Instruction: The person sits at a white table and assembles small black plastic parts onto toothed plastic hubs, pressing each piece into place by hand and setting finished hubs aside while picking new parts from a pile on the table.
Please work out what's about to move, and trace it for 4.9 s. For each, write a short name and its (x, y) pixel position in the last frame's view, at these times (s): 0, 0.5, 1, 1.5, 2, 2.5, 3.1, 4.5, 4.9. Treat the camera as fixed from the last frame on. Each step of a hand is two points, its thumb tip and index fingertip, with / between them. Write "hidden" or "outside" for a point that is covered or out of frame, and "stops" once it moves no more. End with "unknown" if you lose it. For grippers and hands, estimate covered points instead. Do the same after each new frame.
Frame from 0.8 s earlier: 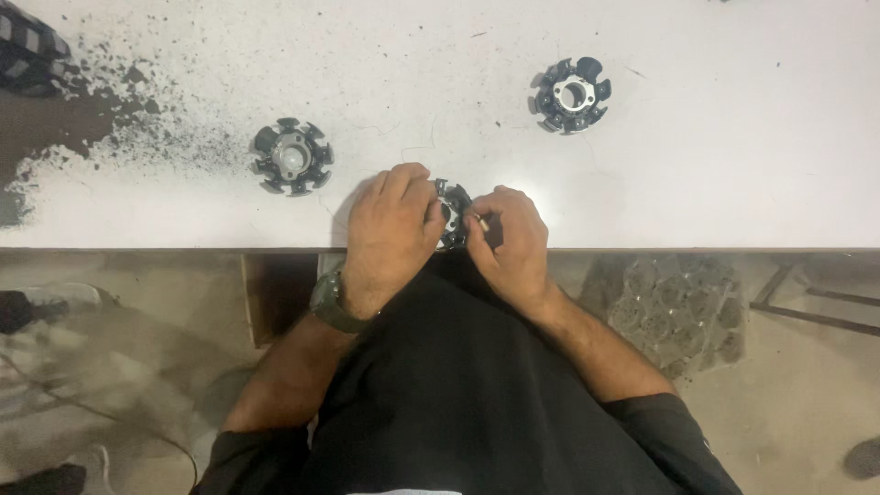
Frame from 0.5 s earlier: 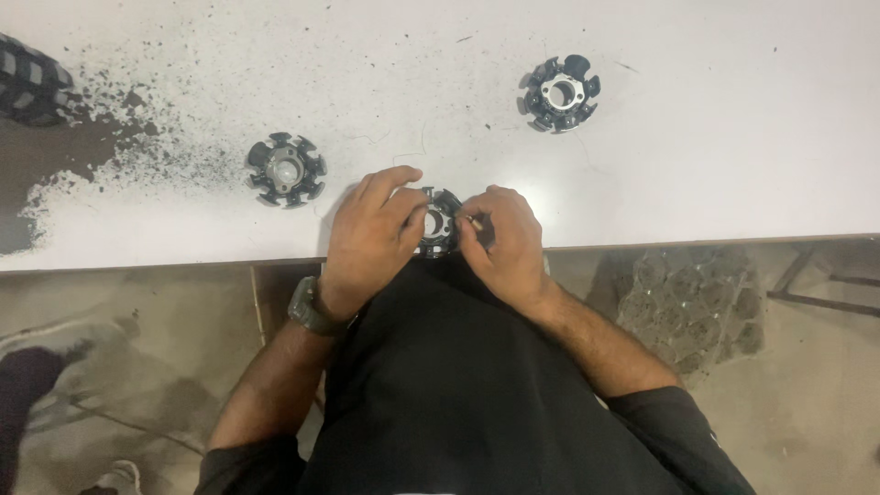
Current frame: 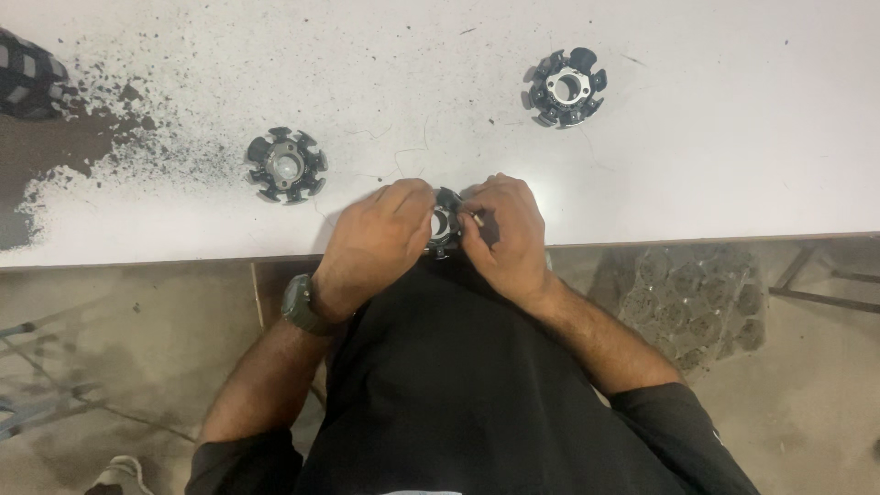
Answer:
black toothed hub with metal centre: (436, 223) (440, 226) (441, 224) (530, 160) (559, 133) (565, 139) stops
black toothed hub with metal centre: (285, 165) (285, 165) (285, 165) (285, 160) (386, 204) stops
small blade with taped handle: (476, 219) (465, 234) (456, 231) (544, 151) (575, 125) (431, 211) (427, 209) (446, 195) (435, 195)
left hand: (429, 219)/(431, 200) (423, 222)/(422, 207) (426, 236)/(423, 221) (338, 173)/(237, 115) (383, 242)/(400, 153) (399, 204)/(390, 196) (404, 209)/(394, 200) (369, 201)/(351, 199) (384, 197)/(371, 178)
right hand: (465, 217)/(470, 205) (454, 233)/(457, 222) (452, 233)/(453, 222) (537, 157)/(543, 152) (572, 128)/(584, 116) (430, 215)/(428, 199) (424, 209)/(421, 196) (439, 193)/(442, 181) (429, 196)/(426, 186)

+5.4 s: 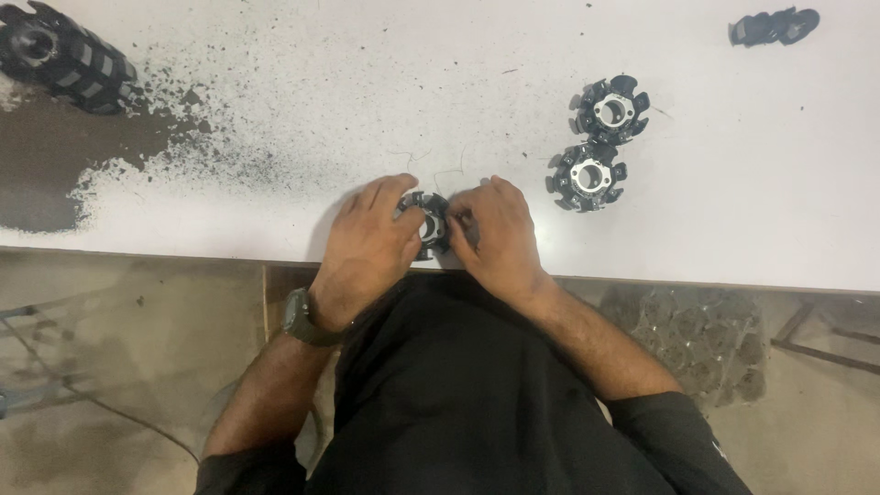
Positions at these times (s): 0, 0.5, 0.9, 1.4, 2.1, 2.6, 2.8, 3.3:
black toothed hub with metal centre: (587, 176) (587, 176) (587, 176) (587, 176) (587, 176) (624, 115) (733, 118) outside
black toothed hub with metal centre: (424, 224) (436, 233) (433, 233) (433, 228) (601, 175) (634, 103) (741, 110) outside
black toothed hub with metal centre: (609, 111) (609, 111) (609, 111) (609, 111) (609, 111) (628, 110) (737, 115) outside
small blade with taped handle: (458, 220) (456, 239) (456, 241) (557, 232) (682, 220) (675, 233) (687, 241) (706, 216)
left hand: (411, 232)/(415, 218) (418, 227)/(415, 213) (412, 239)/(414, 222) (414, 241)/(415, 226) (612, 228)/(618, 149) (624, 149)/(660, 68) (710, 154)/(781, 74) (490, 246)/(493, 194)
right hand: (455, 223)/(456, 208) (451, 243)/(451, 230) (449, 244)/(448, 231) (443, 240)/(440, 232) (680, 229)/(701, 223) (669, 246)/(693, 241) (682, 252)/(708, 250) (700, 230)/(727, 222)

